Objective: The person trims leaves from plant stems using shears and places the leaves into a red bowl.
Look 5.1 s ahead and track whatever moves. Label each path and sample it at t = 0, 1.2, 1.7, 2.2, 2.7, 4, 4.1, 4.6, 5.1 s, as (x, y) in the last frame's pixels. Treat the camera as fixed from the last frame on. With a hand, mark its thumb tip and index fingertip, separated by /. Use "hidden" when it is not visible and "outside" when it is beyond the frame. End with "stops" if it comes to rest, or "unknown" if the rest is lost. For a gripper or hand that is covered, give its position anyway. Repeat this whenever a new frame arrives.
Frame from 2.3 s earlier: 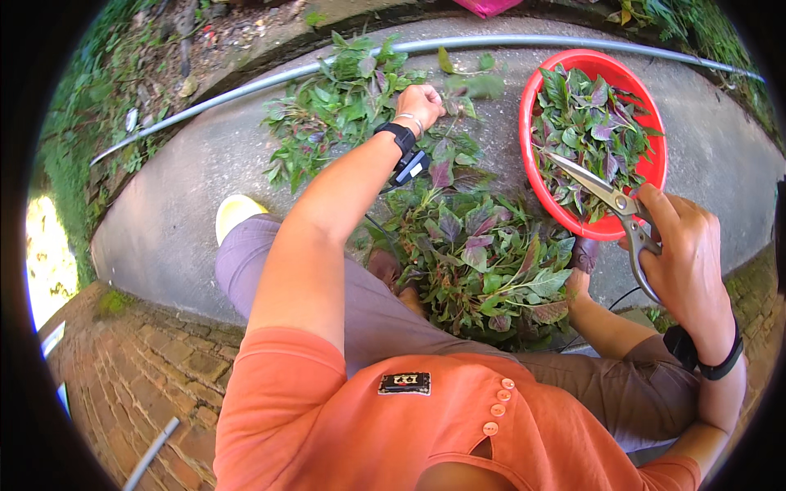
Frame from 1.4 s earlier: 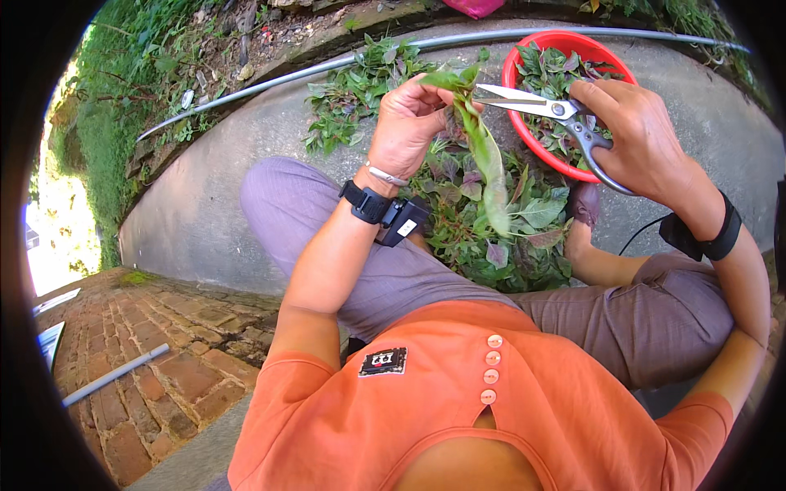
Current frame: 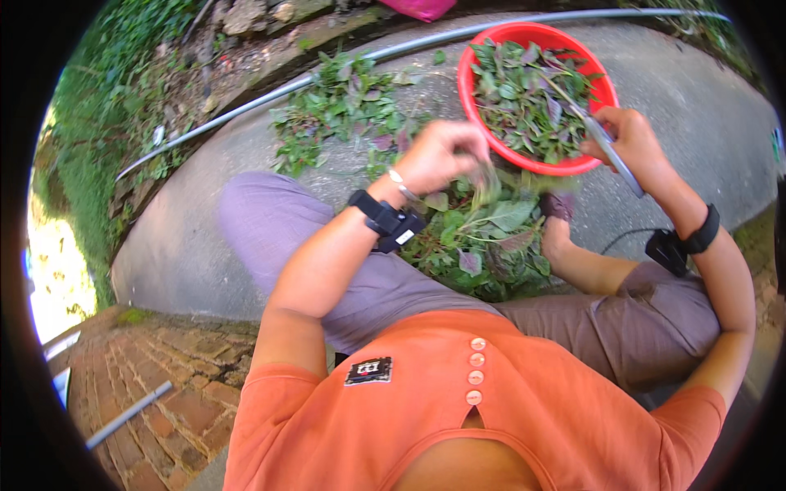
metal shears with grey handles: (592, 126) (511, 127) (493, 127) (484, 128) (464, 110) (472, 57) (465, 53) (451, 59) (509, 76)
stem with green and purple leaves: hidden hidden hidden hidden hidden (329, 42) (332, 36) (362, 38) (432, 22)
left hand: (475, 165)/(483, 159) (340, 123)/(340, 121) (316, 96)/(320, 92) (343, 87)/(340, 82) (352, 119)/(365, 98) (339, 71)/(320, 59) (342, 72)/(317, 67) (356, 64)/(330, 68) (427, 65)/(402, 63)
right hand: (591, 150)/(599, 136) (520, 142)/(520, 120) (511, 133)/(505, 120) (511, 134)/(498, 119) (496, 117)/(487, 101) (488, 74)/(479, 45) (483, 72)/(469, 40) (488, 78)/(467, 42) (531, 104)/(525, 74)

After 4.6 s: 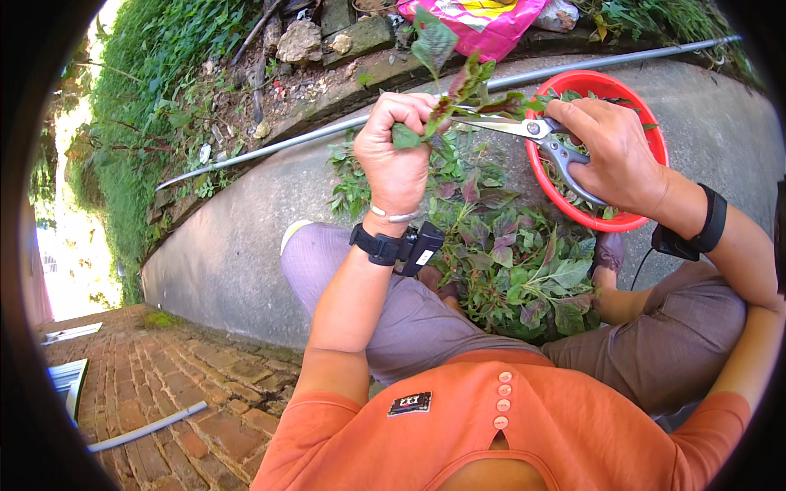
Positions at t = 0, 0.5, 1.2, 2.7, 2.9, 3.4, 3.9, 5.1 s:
metal shears with grey handles: (540, 130) (588, 148) (638, 177) (578, 177) (575, 179) (561, 183) (530, 169) (558, 150)
stem with green and purple leaves: (452, 97) (521, 87) (540, 271) hidden hidden hidden hidden hidden
left hand: (443, 123)/(421, 127) (513, 131)/(494, 131) (531, 287)/(547, 269) (494, 244)/(495, 231) (493, 238)/(506, 224) (345, 157)/(350, 157) (380, 162)/(369, 154) (346, 123)/(353, 134)
right hand: (572, 152)/(558, 116) (605, 176)/(603, 148) (631, 201)/(637, 183) (590, 195)/(585, 167) (589, 196)/(583, 170) (571, 199)/(566, 173) (545, 186)/(534, 162) (574, 180)/(555, 131)

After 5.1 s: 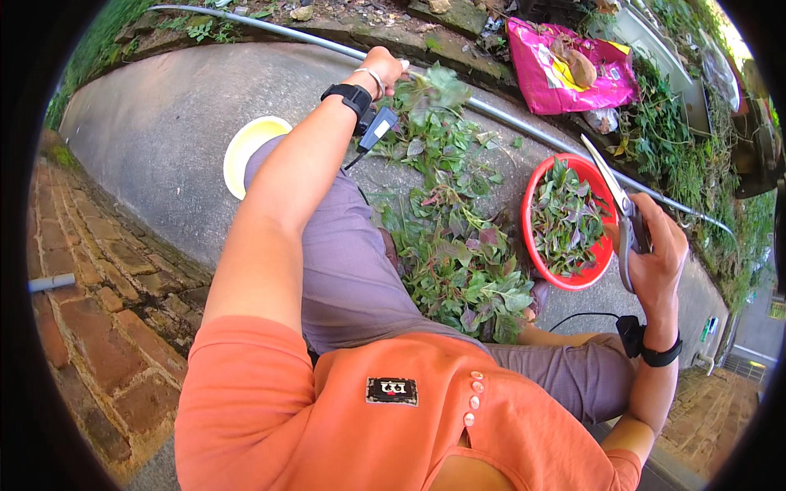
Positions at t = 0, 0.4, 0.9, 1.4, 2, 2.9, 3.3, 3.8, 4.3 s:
metal shears with grey handles: (624, 206) (605, 197) (594, 186) (593, 178) (631, 152) (680, 172) (611, 237) (607, 213) (611, 207)
branching stem with long green leaves: (434, 87) (471, 46) (492, 68) (522, 94) (523, 85) (541, 121) (538, 89) (566, 118) (561, 111)
left hand: (409, 63)/(405, 76) (450, 61)/(457, 59) (475, 90)/(481, 74) (505, 113)/(519, 99) (500, 107)/(512, 101) (517, 134)/(521, 124) (517, 104)/(521, 95) (545, 136)/(554, 126) (540, 131)/(552, 125)
right hand: (615, 227)/(637, 196) (598, 218)/(615, 190) (598, 208)/(608, 176) (601, 211)/(610, 181) (610, 177)/(612, 163) (662, 169)/(671, 154) (601, 273)/(625, 231) (608, 244)/(620, 222) (613, 243)/(626, 218)

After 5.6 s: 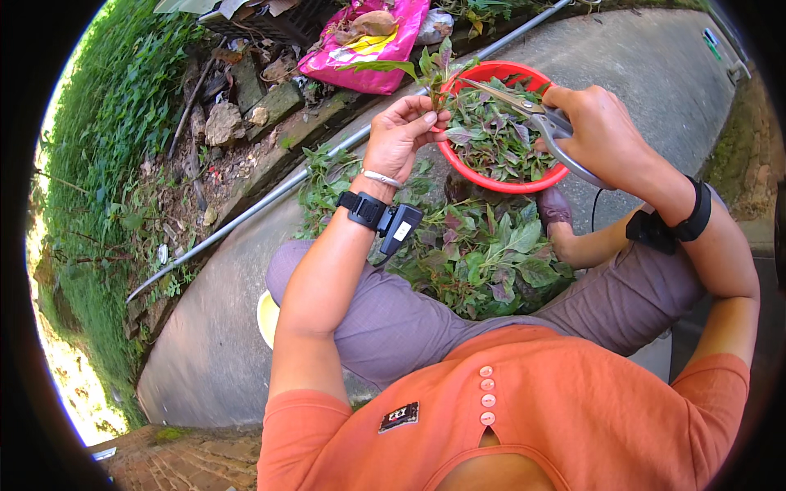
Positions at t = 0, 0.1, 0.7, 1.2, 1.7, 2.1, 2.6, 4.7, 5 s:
metal shears with grey handles: (536, 112) (537, 115) (537, 98) (526, 121) (535, 129) (537, 129) (536, 137) hidden hidden
branching stem with long green leaves: (435, 83) (438, 83) (435, 94) (439, 95) (447, 102) (444, 100) (453, 107) hidden hidden
left hand: (432, 114)/(434, 105) (436, 116)/(438, 106) (430, 128)/(433, 120) (431, 126)/(435, 116) (433, 131)/(441, 122) (432, 129)/(440, 119) (439, 136)/(447, 126) (468, 206)/(468, 203) (455, 202)/(455, 202)
right hand: (559, 135)/(559, 117) (563, 138)/(562, 120) (542, 131)/(552, 102) (558, 148)/(553, 121) (548, 164)/(554, 127) (550, 166)/(557, 130) (548, 170)/(556, 139) unknown

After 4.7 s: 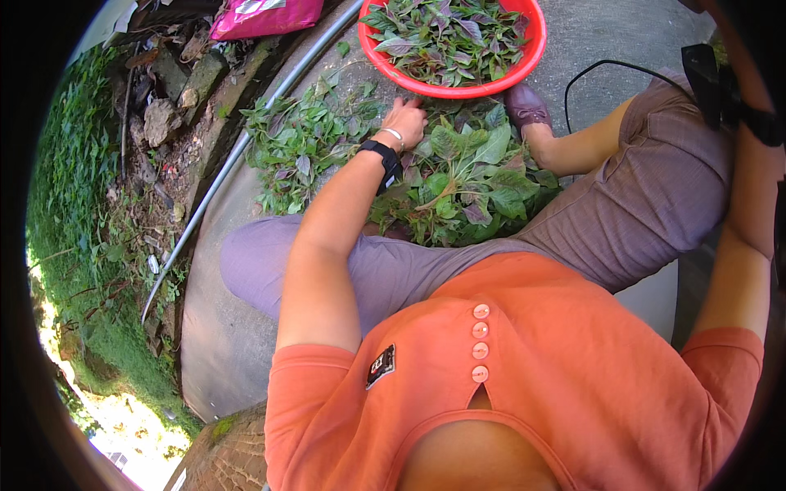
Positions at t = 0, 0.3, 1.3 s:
left hand: (424, 122)/(424, 118) (407, 121)/(408, 121) (400, 66)/(395, 35)

